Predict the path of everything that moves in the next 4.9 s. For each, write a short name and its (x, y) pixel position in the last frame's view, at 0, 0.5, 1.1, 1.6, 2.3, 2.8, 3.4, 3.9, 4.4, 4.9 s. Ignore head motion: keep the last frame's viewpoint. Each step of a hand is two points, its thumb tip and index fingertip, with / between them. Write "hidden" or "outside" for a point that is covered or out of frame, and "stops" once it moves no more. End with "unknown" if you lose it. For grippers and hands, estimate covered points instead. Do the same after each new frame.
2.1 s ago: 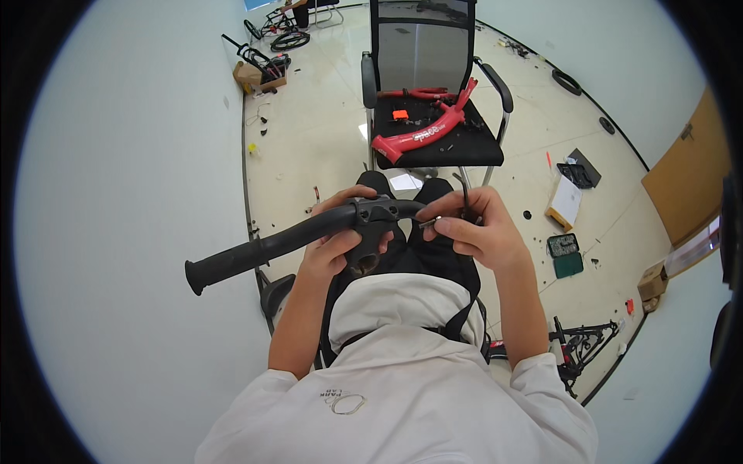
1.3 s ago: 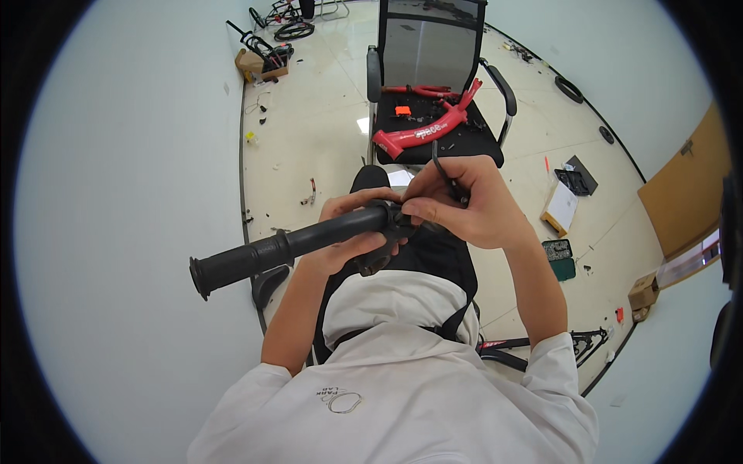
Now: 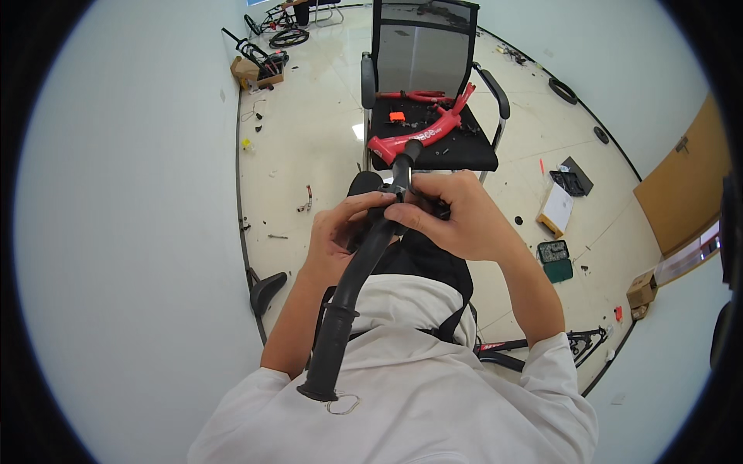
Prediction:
black bicycle handlebar with stem: (391, 206) (391, 208) (393, 211) (393, 211) (399, 208) (395, 206) (400, 212) (379, 196) (396, 207) (397, 218)
black L-shaped hex key: (423, 198) (451, 210) (442, 218) (441, 218) (458, 243) (440, 237) (437, 197) (448, 208) (418, 198) (383, 188)
left hand: (392, 237)/(388, 191) (384, 232)/(390, 196) (382, 239)/(394, 204) (378, 234)/(396, 204) (387, 234)/(395, 199) (386, 234)/(393, 199) (383, 241)/(392, 206) (378, 222)/(365, 173) (387, 236)/(390, 184) (409, 238)/(397, 201)
right hand: (393, 210)/(420, 214) (454, 202)/(479, 227) (440, 211)/(467, 224) (445, 205)/(466, 233) (441, 219)/(442, 256) (429, 279)/(445, 268) (427, 132)/(435, 151) (470, 226)/(481, 225) (386, 264)/(418, 257) (302, 167)/(353, 159)

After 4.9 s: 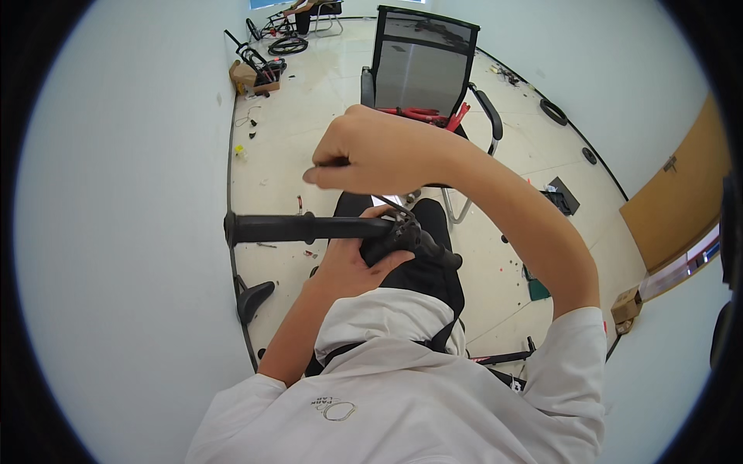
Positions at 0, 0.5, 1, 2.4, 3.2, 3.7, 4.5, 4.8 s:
black bicycle handlebar with stem: (397, 232) (390, 226) (392, 236) (404, 254) (400, 247) (398, 249) (389, 242) (384, 240)
black L-shaped hex key: (390, 203) (404, 195) (418, 214) (420, 218) (414, 216) (419, 227) (426, 242) (419, 242)
left hand: (408, 252)/(397, 215) (401, 245)/(388, 214) (408, 251)/(406, 223) (414, 272)/(415, 235) (414, 261)/(406, 238) (411, 263)/(406, 242) (402, 252)/(400, 234) (397, 248)/(394, 231)
right hand: (314, 178)/(362, 174) (353, 146)/(370, 169) (386, 163)/(407, 184) (414, 278)/(417, 265) (428, 220)/(412, 184) (424, 226)/(411, 231) (438, 254)/(448, 277) (435, 253)/(443, 275)

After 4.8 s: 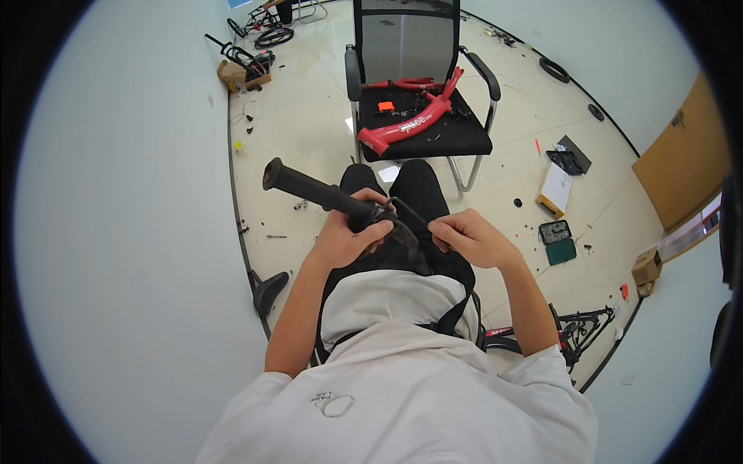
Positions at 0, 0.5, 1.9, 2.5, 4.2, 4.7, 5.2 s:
black bicycle handlebar with stem: (377, 217) (371, 220) (389, 231) (390, 233) (391, 216) (398, 223) (398, 230)
black L-shaped hex key: (414, 215) (406, 218) (430, 248) (429, 250) (428, 219) (439, 226) (433, 225)
left hand: (391, 224)/(387, 206) (385, 242)/(387, 217) (410, 258)/(396, 226) (403, 245)/(402, 218) (405, 232)/(397, 211) (416, 240)/(405, 220) (415, 251)/(409, 228)
right hand: (431, 225)/(444, 248) (424, 226)/(436, 243) (400, 242)/(393, 220) (400, 243)/(392, 237) (440, 245)/(462, 258) (452, 251)/(473, 264) (427, 236)/(443, 255)

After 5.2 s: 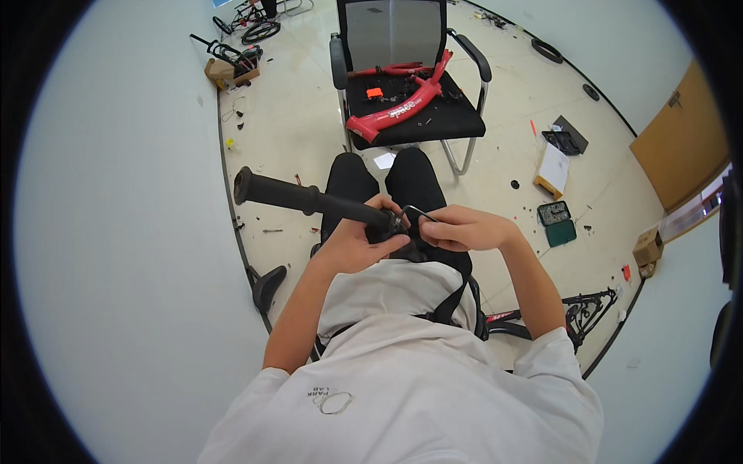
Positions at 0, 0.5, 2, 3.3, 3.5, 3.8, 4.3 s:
black bicycle handlebar with stem: (389, 222) (386, 225) (433, 207) (437, 202) (435, 208) (429, 210) (422, 222)
left hand: (408, 242)/(400, 219) (406, 246)/(401, 222) (428, 236)/(426, 193) (410, 221)/(413, 196) (403, 226)/(411, 203) (393, 226)/(402, 203) (393, 210)/(405, 191)
right hand: (419, 226)/(436, 245) (404, 231)/(407, 228) (434, 225)/(433, 203) (442, 220)/(431, 198) (442, 228)/(429, 205) (439, 231)/(427, 207) (433, 244)/(420, 221)

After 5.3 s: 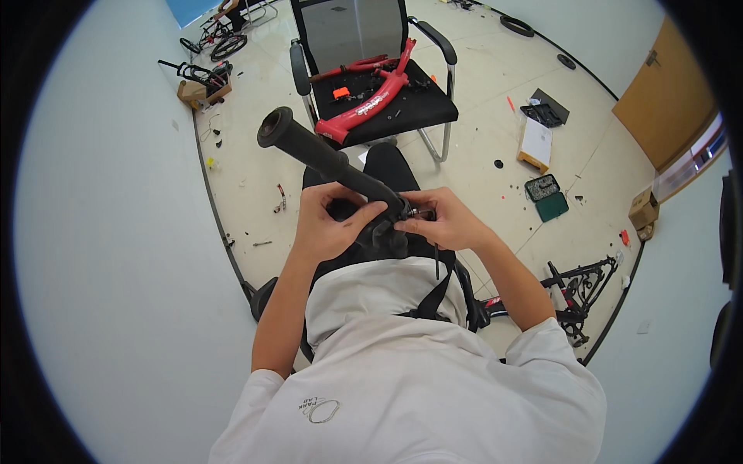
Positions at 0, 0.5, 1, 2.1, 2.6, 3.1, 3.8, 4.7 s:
left hand: (381, 206)/(372, 201) (381, 210)/(372, 207) (378, 204)/(372, 200) (376, 207)/(375, 196) (355, 192)/(362, 198) (385, 220)/(374, 199) (392, 224)/(384, 200) (396, 222)/(392, 194)
right hand: (402, 230)/(389, 211) (399, 231)/(389, 213) (401, 225)/(387, 207) (389, 220)/(376, 203) (398, 213)/(387, 199) (404, 215)/(393, 195) (409, 221)/(393, 198) (403, 225)/(386, 202)

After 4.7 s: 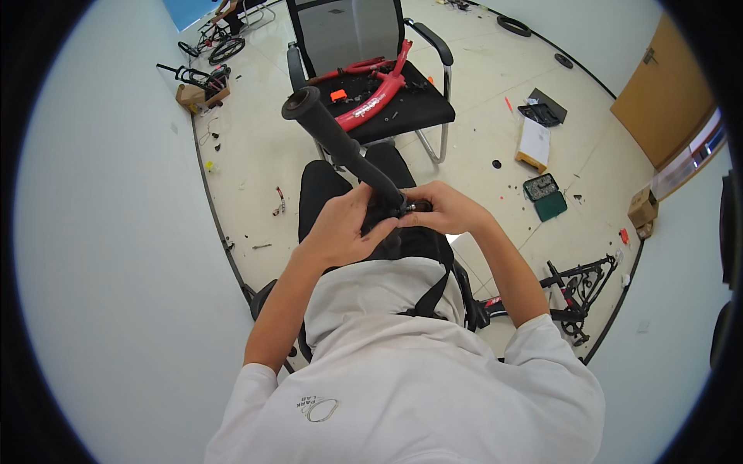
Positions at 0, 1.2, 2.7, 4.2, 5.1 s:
black bicycle handlebar with stem: (394, 203) (378, 244) (347, 227) (384, 217) (401, 206)
black L-shaped hex key: hidden hidden (399, 251) (444, 255) (457, 248)
left hand: (393, 221)/(388, 193) (390, 257)/(381, 229) (365, 235)/(344, 205) (401, 238)/(385, 214) (413, 227)/(402, 204)
right hand: (400, 223)/(383, 201) (404, 270)/(416, 295) (377, 221)/(390, 247) (418, 217)/(441, 244) (429, 209)/(453, 237)

